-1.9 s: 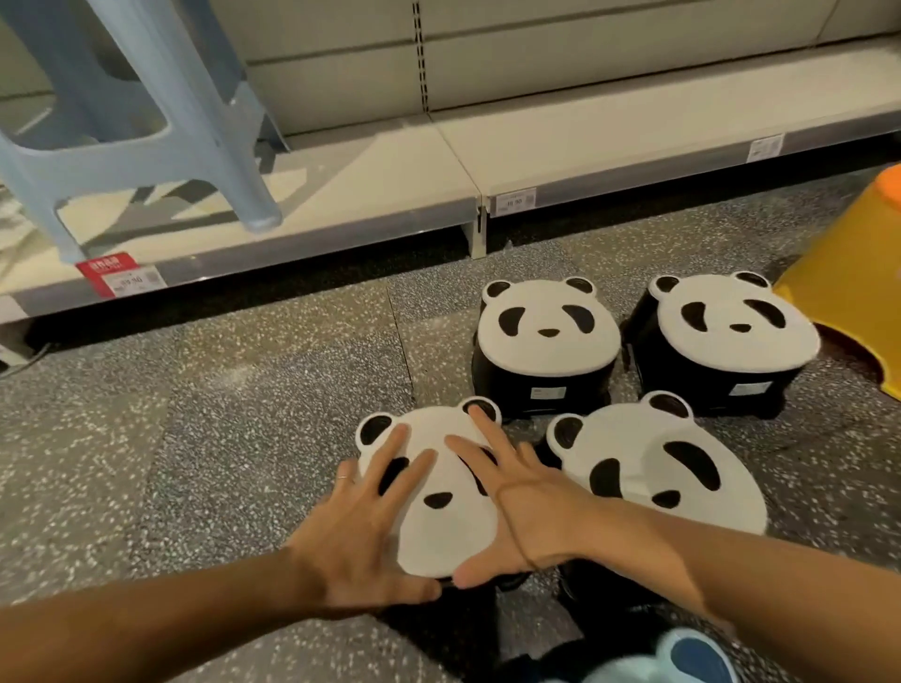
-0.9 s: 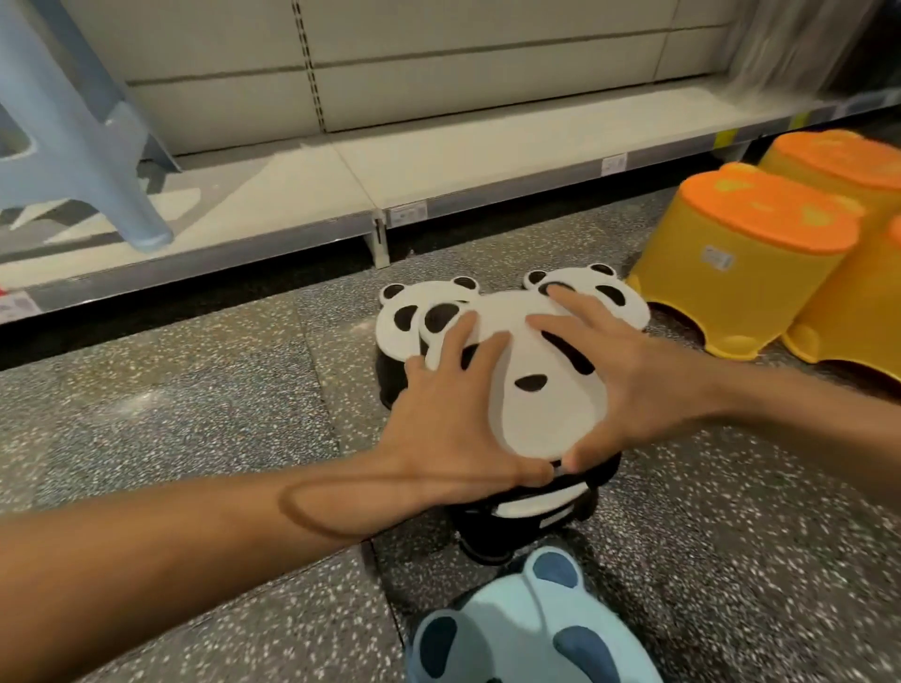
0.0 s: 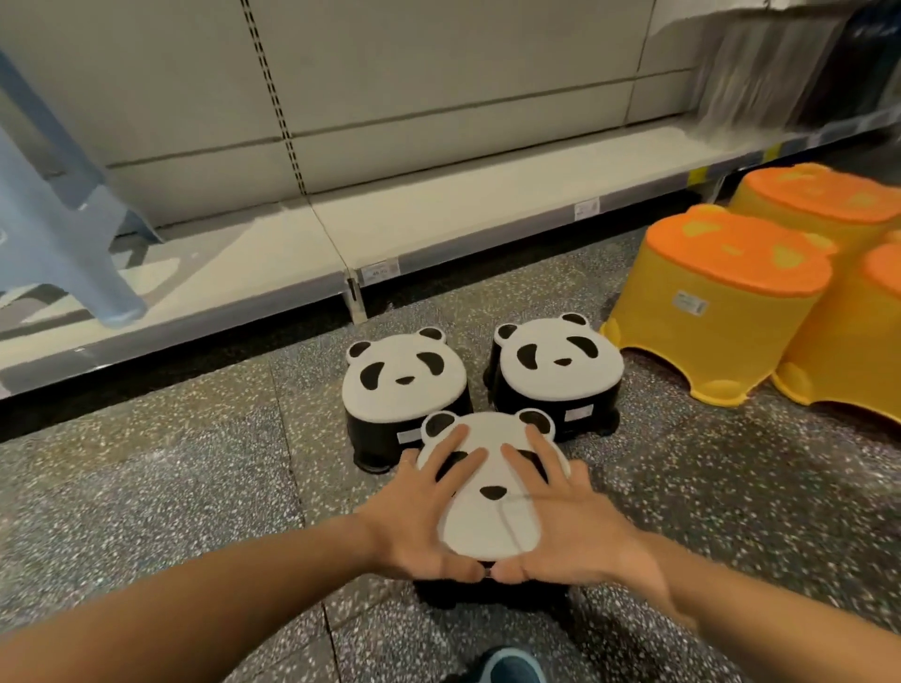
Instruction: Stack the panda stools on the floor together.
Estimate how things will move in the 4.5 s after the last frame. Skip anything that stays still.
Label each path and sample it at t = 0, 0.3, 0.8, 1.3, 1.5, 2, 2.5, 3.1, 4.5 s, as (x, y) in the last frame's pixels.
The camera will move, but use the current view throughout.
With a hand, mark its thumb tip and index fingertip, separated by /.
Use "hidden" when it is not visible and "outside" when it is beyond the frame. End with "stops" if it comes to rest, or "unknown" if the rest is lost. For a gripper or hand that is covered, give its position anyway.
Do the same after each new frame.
black and white panda stool: (405, 394) (405, 394) (405, 394) (400, 390) (402, 384) (422, 283) (514, 401) (496, 494) (495, 532)
black and white panda stool: (556, 375) (556, 375) (556, 375) (556, 375) (556, 375) (556, 375) (556, 375) (556, 375) (538, 369)
left hand: (482, 578)/(481, 446) (476, 531)/(482, 441) (388, 433)/(378, 357) (408, 422)/(381, 355) (404, 418)/(382, 349) (429, 334)/(398, 232) (512, 488)/(493, 327) (481, 568)/(473, 440) (545, 386)/(527, 343)
right hand: (494, 580)/(493, 464) (486, 509)/(504, 440) (423, 380)/(432, 335) (407, 418)/(411, 345) (400, 409)/(409, 340) (416, 324)/(437, 220) (507, 465)/(536, 320) (520, 574)/(486, 455) (538, 370)/(560, 338)

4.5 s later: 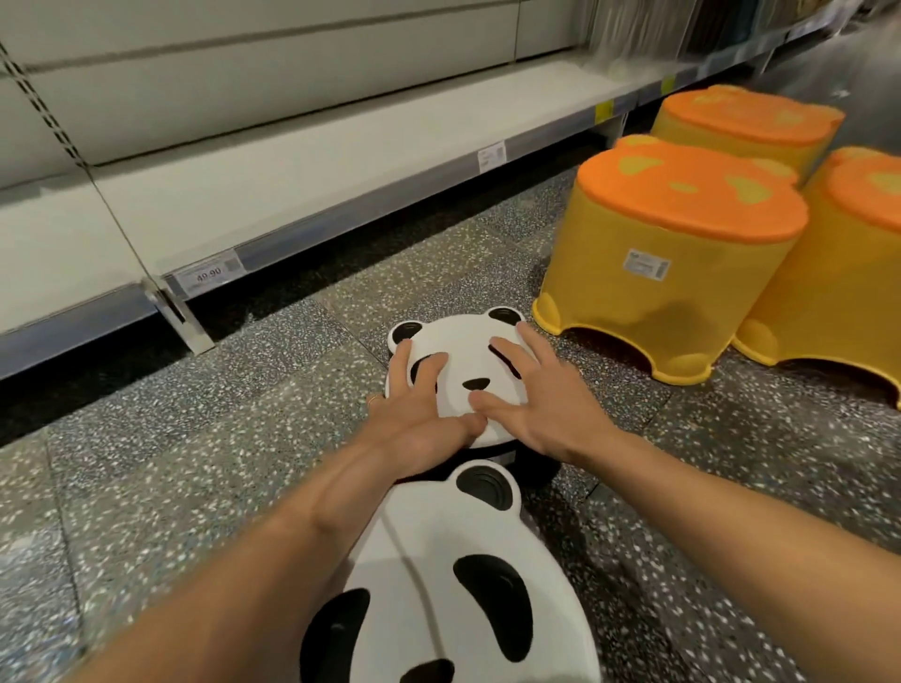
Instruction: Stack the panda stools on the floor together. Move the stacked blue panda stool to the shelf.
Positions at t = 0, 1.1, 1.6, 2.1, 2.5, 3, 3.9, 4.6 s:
left hand: (483, 419)/(447, 354) (419, 601)/(295, 257) outside/(326, 576) outside/(351, 605) outside unknown
right hand: (469, 395)/(491, 338) (410, 493)/(457, 189) outside/(423, 542) outside/(449, 580) outside unknown

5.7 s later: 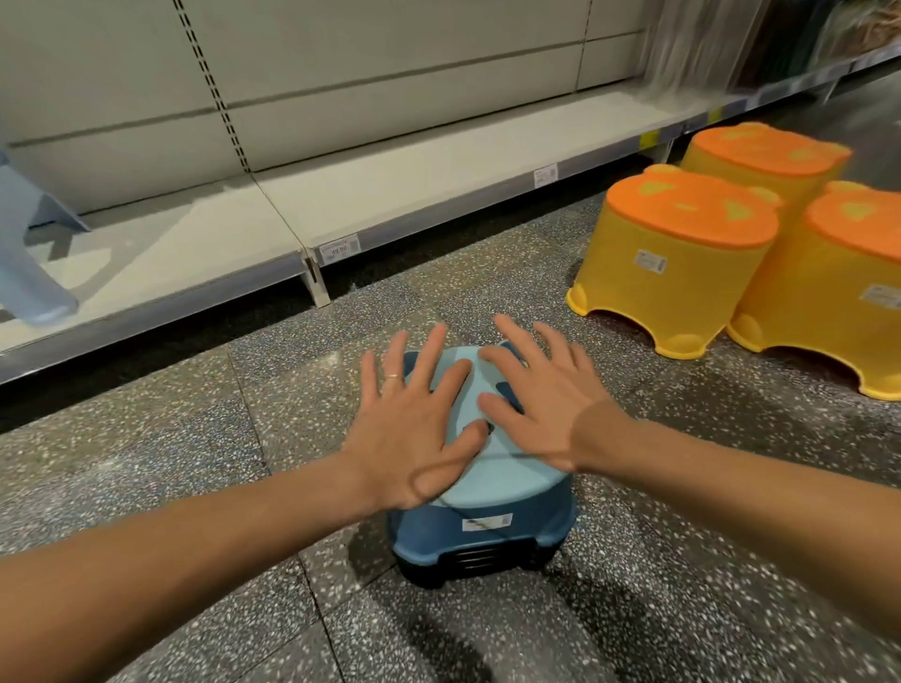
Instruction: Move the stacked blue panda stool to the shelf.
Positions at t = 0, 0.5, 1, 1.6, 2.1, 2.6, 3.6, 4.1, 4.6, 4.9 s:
black and white panda stool: hidden hidden hidden (483, 497) (465, 424) (451, 395) (381, 365) (127, 203) (60, 145) (119, 81)
black and white panda stool: hidden hidden (482, 468) (482, 482) (463, 407) (448, 373) (375, 339) (130, 185) (57, 131) (113, 70)
black and white panda stool: hidden hidden hidden (483, 523) (465, 452) (454, 418) (385, 388) (145, 225) (79, 164) (131, 97)
black and white panda stool: (483, 558) (485, 522) (487, 484) (483, 551) (464, 478) (455, 441) (383, 408) (128, 242) (72, 176) (131, 102)
blue panda stool: (481, 458) (496, 519) (504, 635) (527, 682) (480, 569) (477, 510) (400, 479) (165, 293) (131, 215) (188, 160)
left hand: (488, 417)/(469, 358) (515, 496)/(505, 416) (521, 671)/(532, 560) (504, 585)/(501, 500) (473, 496)/(460, 433) (462, 448)/(423, 372) (361, 403)/(355, 349) (120, 249)/(89, 206) (70, 185)/(39, 151) (129, 114)/(103, 82)
right hand: (484, 393)/(481, 348) (501, 459)/(499, 383) outside/(499, 545) (500, 546)/(490, 486) (477, 480)/(471, 424) (467, 432)/(475, 380) (381, 402)/(397, 336) (128, 233)/(127, 169) (76, 162)/(63, 113) (133, 97)/(128, 60)

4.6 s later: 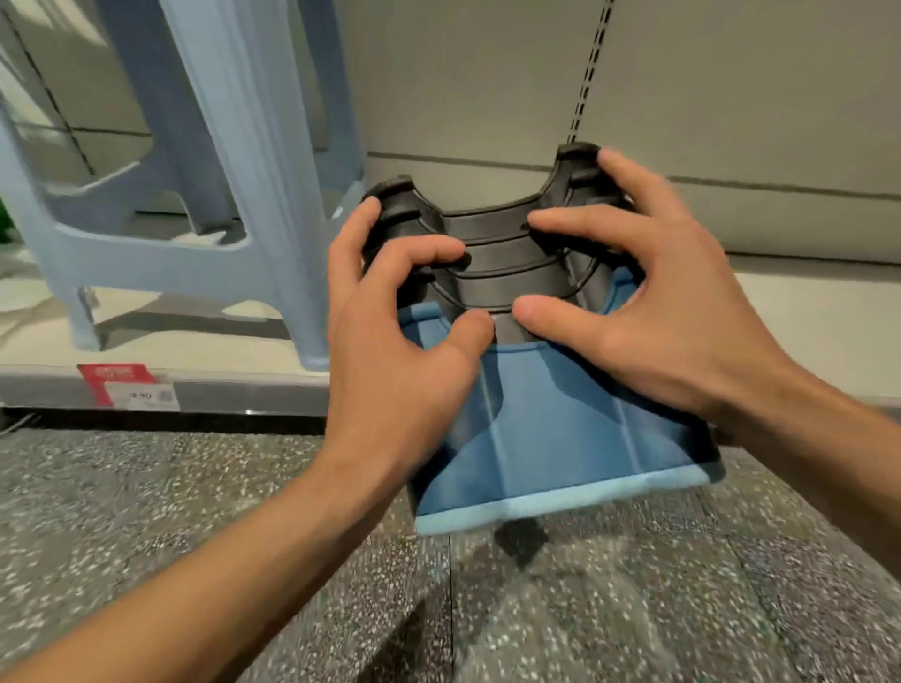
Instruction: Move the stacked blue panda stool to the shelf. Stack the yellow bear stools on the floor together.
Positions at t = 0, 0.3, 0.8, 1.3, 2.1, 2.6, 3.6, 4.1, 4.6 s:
black and white panda stool: (496, 255) (566, 153) hidden hidden hidden hidden hidden hidden hidden
black and white panda stool: (490, 224) (566, 131) hidden hidden hidden hidden hidden hidden hidden
black and white panda stool: (501, 286) (566, 175) hidden hidden hidden hidden hidden hidden hidden
black and white panda stool: (504, 324) (588, 183) (657, 203) (698, 202) (720, 186) (709, 170) hidden hidden hidden
blue panda stool: (556, 423) (603, 287) (660, 296) (697, 287) (705, 258) (700, 237) hidden hidden hidden
left hand: (481, 321)/(471, 261) (552, 203)/(546, 156) (629, 222)/(613, 193) (674, 211)/(653, 179) (690, 218)/(640, 172) (797, 264)/(802, 198) outside outside outside
right hand: (522, 308)/(527, 216) (576, 187)/(587, 133) (644, 205)/(643, 176) (686, 196)/(688, 183) (717, 214)/(723, 192) (822, 293)/(860, 256) outside outside outside

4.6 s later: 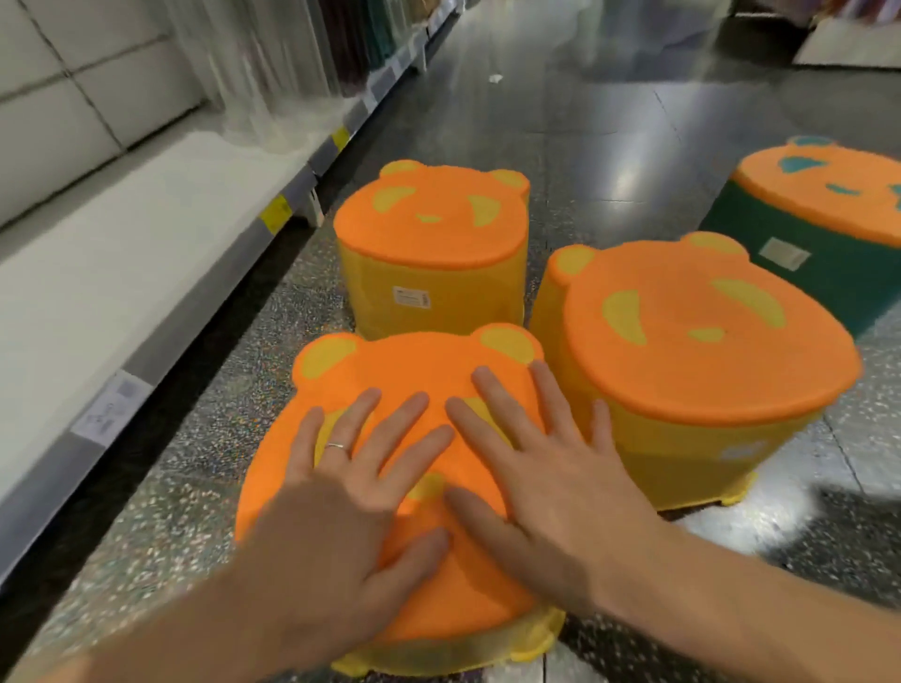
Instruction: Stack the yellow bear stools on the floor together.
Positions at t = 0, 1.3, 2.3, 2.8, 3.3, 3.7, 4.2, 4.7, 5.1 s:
yellow bear stool with orange top: (408, 500) (414, 480) (396, 485) (362, 354) (724, 214) (694, 317) (688, 381) (689, 362) (689, 362)
left hand: (446, 538)/(453, 435) (414, 520)/(405, 424) (348, 518)/(334, 408) (306, 329)/(287, 226) outside (799, 234)/(705, 194) (741, 328)/(699, 275) (439, 200)/(433, 189) (421, 219)/(401, 193)
right hand: (449, 489)/(451, 391) (448, 476)/(453, 381) (389, 487)/(415, 368) (380, 310)/(422, 175) outside (814, 218)/(775, 153) (792, 311)/(771, 253) (478, 207)/(497, 188) (446, 221)/(478, 202)

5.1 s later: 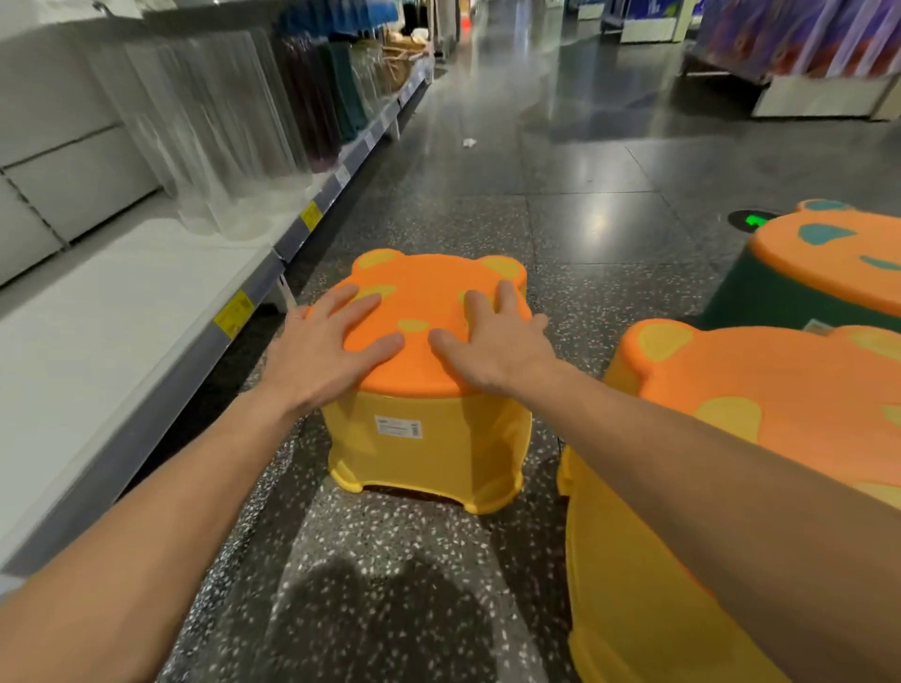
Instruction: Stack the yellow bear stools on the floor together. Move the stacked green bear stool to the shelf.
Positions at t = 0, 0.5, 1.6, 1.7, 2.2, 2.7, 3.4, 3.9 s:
yellow bear stool with orange top: (427, 373) (382, 385) outside outside (763, 515) (707, 525) stops
left hand: (403, 336)/(378, 295) (371, 352)/(334, 291) unknown
right hand: (433, 333)/(470, 300) (409, 324)/(451, 271) outside outside (885, 387)/(873, 333) outside outside outside

